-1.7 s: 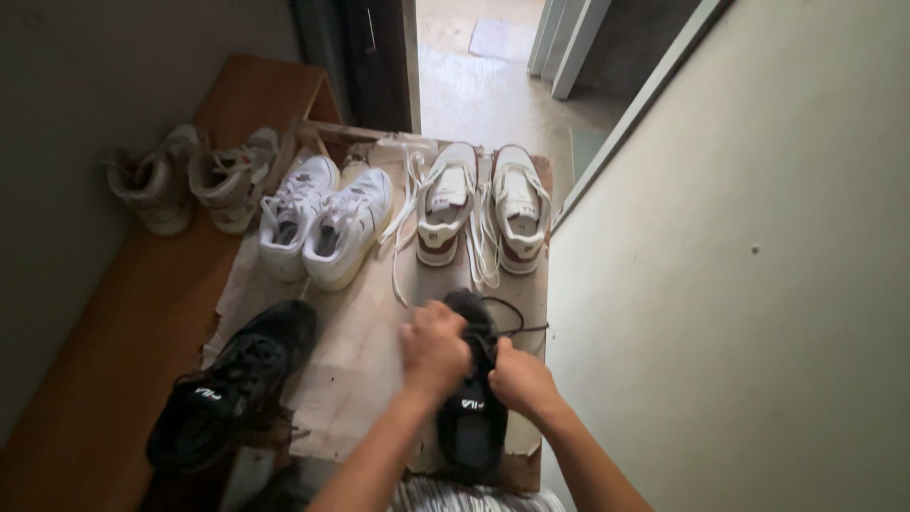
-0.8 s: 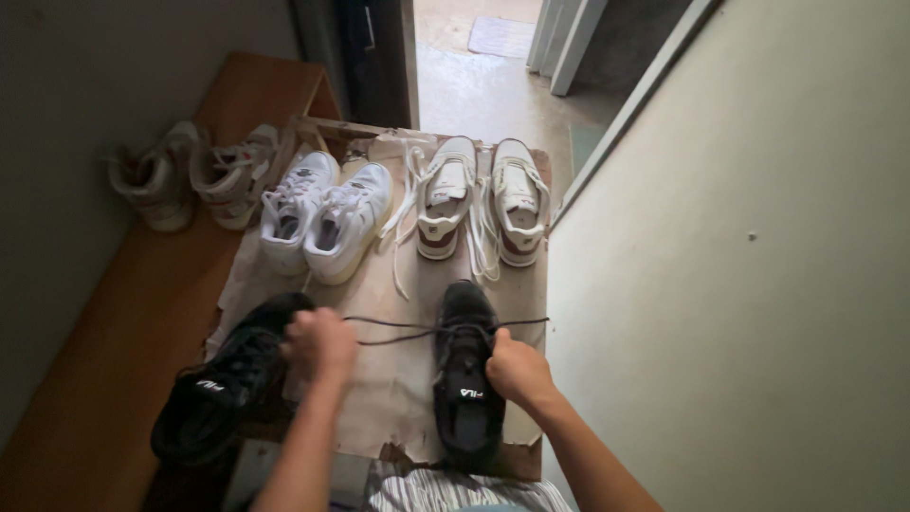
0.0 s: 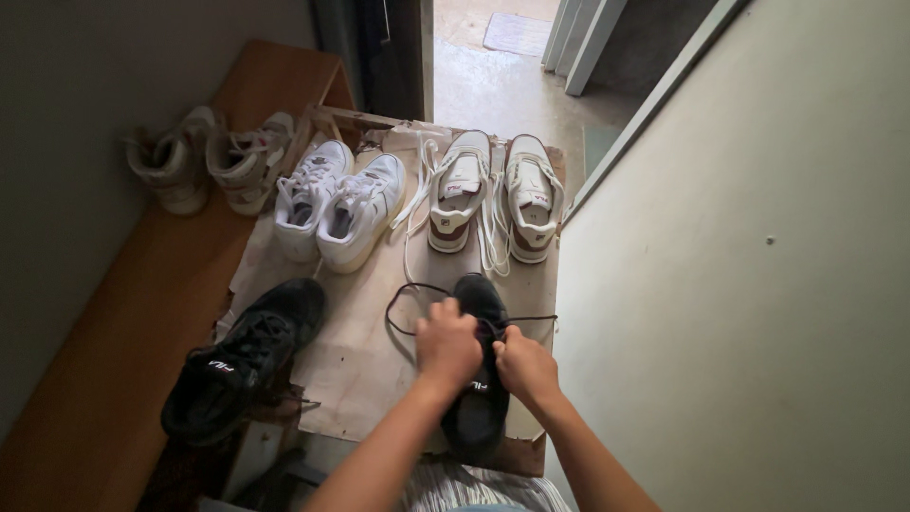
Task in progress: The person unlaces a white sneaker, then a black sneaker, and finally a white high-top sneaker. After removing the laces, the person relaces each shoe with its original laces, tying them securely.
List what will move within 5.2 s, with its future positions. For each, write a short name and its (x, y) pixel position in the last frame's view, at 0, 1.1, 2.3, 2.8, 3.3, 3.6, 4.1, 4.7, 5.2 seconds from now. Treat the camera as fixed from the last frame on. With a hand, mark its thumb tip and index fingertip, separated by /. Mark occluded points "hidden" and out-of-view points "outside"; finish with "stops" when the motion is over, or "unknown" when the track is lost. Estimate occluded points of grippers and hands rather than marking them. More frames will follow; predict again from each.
black FILA sneaker: (478, 370) (473, 362) (488, 351) (494, 369) (507, 376) (505, 369) (508, 375) (501, 373) (499, 370)
black shoelace: (422, 306) (417, 308) (425, 302) (526, 374) (482, 322) (479, 362) (457, 451) (459, 433) (487, 342)
left hand: (469, 334)/(467, 330) (459, 330)/(456, 326) (462, 335)/(459, 341) (468, 352)/(460, 344) (537, 377)/(528, 382) (515, 415)/(500, 424) outside/(468, 511) (490, 349)/(474, 340) (488, 354)/(475, 338)
right hand: (497, 340)/(507, 341) (496, 339)/(505, 339) (475, 349)/(489, 347) (619, 432)/(652, 432) (507, 288)/(510, 276) (505, 303)/(516, 288) (510, 303)/(518, 287) (497, 330)/(506, 325) (493, 339)/(500, 331)

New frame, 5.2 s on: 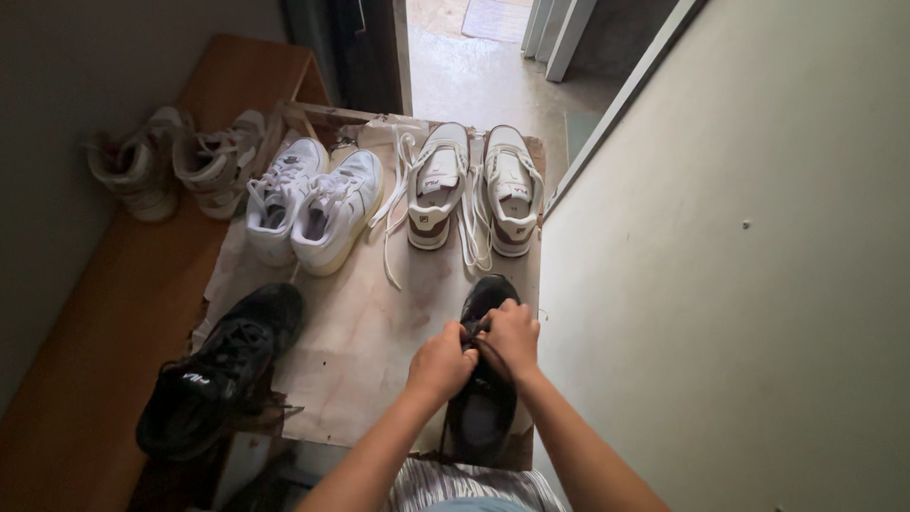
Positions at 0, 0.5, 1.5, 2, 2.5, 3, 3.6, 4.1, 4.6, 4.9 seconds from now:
black FILA sneaker: (220, 370) (220, 370) (220, 370) (220, 370) (220, 370) (282, 335) (326, 337) (313, 336) (320, 333) (332, 340)
black shoelace: (472, 338) (475, 336) (404, 329) (419, 310) (364, 312) (146, 271) stops
black shoelace: (235, 353) (235, 353) (235, 353) (235, 353) (235, 353) (297, 315) (348, 327) (302, 317) (332, 319) (353, 318)
left hand: (473, 350)/(460, 335) (465, 347)/(457, 330) (400, 381)/(405, 366) (461, 429)/(469, 404) (362, 401)/(368, 365) (251, 345)/(258, 315) (294, 354)/(287, 343) (231, 298)/(226, 280) (294, 353)/(288, 331) (287, 350)/(294, 326)
right hand: (478, 335)/(485, 327) (497, 339)/(496, 329) (442, 283)/(429, 285) (455, 323)/(454, 324) (464, 319)/(456, 314) (347, 362)/(354, 330) (382, 347)/(393, 350) (335, 344)/(327, 325) (346, 331)/(347, 323) (377, 311)/(380, 306)

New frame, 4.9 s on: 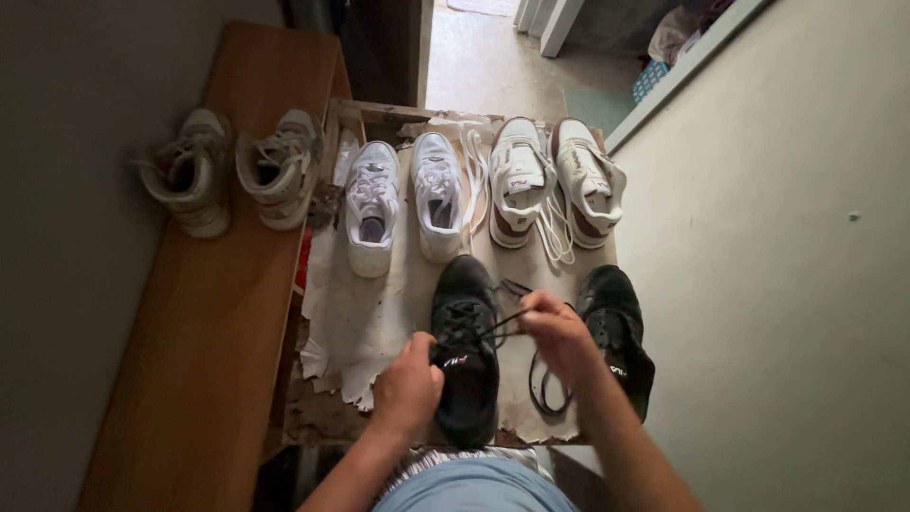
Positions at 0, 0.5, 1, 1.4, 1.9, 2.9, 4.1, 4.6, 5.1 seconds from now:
black shoelace: (486, 327) (494, 330) (491, 311) (459, 318) (475, 305) (459, 318) (472, 313) (487, 306) (486, 302)
left hand: (428, 365)/(426, 341) (432, 365)/(432, 341) (481, 355)/(480, 347) (407, 331)/(408, 335) (464, 336)/(463, 335) (427, 341)/(427, 332) (451, 350)/(444, 337) (446, 347)/(441, 330) (486, 339)/(478, 331)
right hand: (528, 320)/(527, 315) (570, 289)/(569, 284) (492, 358)/(509, 350) (495, 346)/(504, 343) (495, 342)/(501, 336) (491, 320)/(494, 317) (480, 332)/(475, 320) (589, 263)/(597, 259) (493, 339)/(504, 343)

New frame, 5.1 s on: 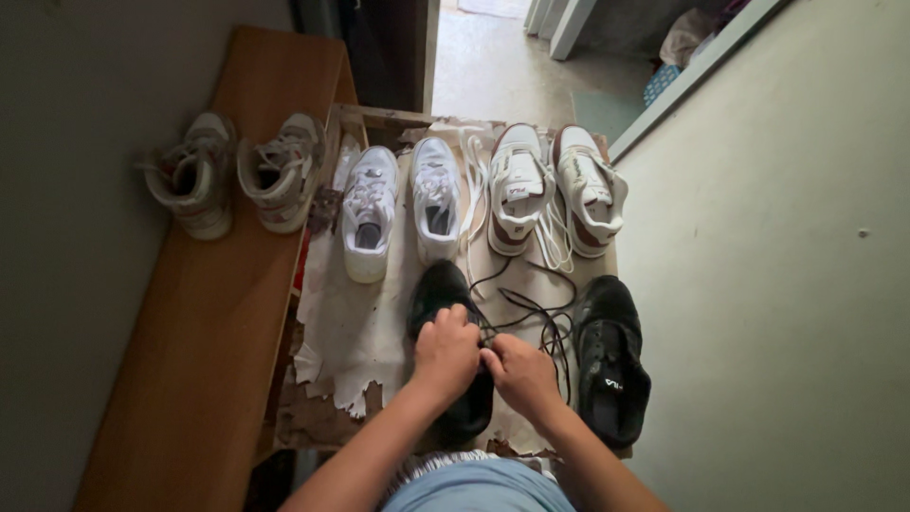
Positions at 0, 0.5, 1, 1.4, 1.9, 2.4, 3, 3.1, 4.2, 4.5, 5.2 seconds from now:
black FILA sneaker: (452, 351) (463, 345) (467, 349) (472, 351) (473, 346) stops
black shoelace: (476, 316) (461, 317) (490, 318) (493, 318) (453, 317) (497, 310) (494, 316) (495, 315) (444, 324) (460, 321) (482, 323)
left hand: (476, 353)/(468, 345) (427, 315)/(427, 310) (494, 338)/(492, 328) (495, 339)/(493, 336) (383, 297)/(379, 300) (505, 341)/(501, 337) (497, 323)/(497, 320) (503, 329)/(505, 323) (311, 301)/(306, 300) (447, 336)/(430, 328) (463, 345)/(452, 341)
right hand: (483, 353)/(494, 358) (497, 351)/(508, 356) (501, 348)/(512, 357) (508, 349)/(514, 360) (513, 349)/(523, 360) (516, 350)/(525, 359) (498, 350)/(502, 328) (499, 337)/(498, 330) (505, 366)/(508, 351) (492, 350)/(494, 339) (512, 320)/(512, 304)

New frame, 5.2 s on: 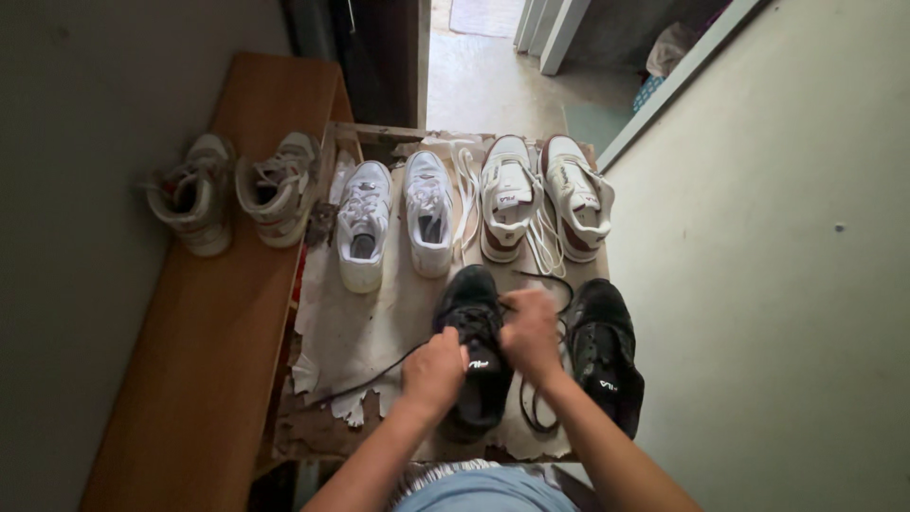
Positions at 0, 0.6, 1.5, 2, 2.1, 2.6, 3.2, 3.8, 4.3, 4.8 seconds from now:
black shoelace: (476, 326) (478, 322) (480, 317) (501, 315) (500, 313) (489, 317) (485, 315) (427, 330) (455, 322) (460, 322)
left hand: (459, 349)/(448, 345) (448, 340)/(444, 339) (453, 341)/(449, 336) (453, 340)/(450, 337) (459, 342)/(450, 334) (476, 334)/(476, 328) (466, 335)/(468, 318) (323, 316)/(316, 319) (467, 335)/(464, 332) (439, 328)/(420, 315)
right hand: (506, 322)/(505, 306) (503, 309)/(504, 310) (479, 327)/(481, 322) (525, 319)/(542, 304) (499, 345)/(513, 328) (501, 341)/(506, 338) (494, 344)/(501, 339) (493, 344)/(499, 339) (495, 347)/(502, 344) (497, 331)/(499, 329)

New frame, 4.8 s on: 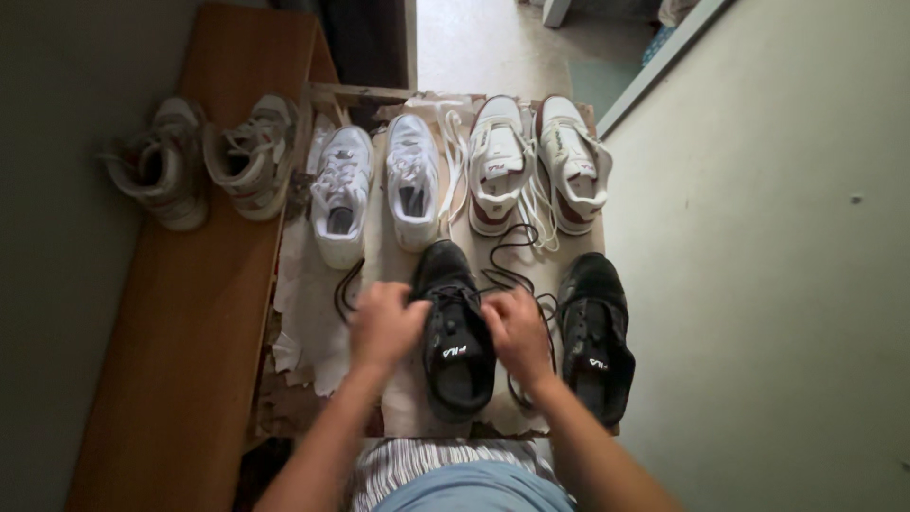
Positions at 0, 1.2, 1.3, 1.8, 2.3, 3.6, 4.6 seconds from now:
black shoelace: (444, 296) (453, 295) (452, 295) (442, 294) (448, 291) (445, 294) (425, 292)
left hand: (422, 303)/(402, 289) (457, 300)/(455, 292) (457, 302)/(451, 294) (444, 283)/(439, 284) (450, 306)/(446, 304) (450, 299)/(444, 295) (390, 262)/(396, 255)
right hand: (481, 306)/(484, 303) (475, 363)/(472, 325) (473, 374)/(466, 340) (487, 359)/(480, 343) (489, 360)/(481, 344) (484, 364)/(484, 336) (487, 360)/(488, 340)

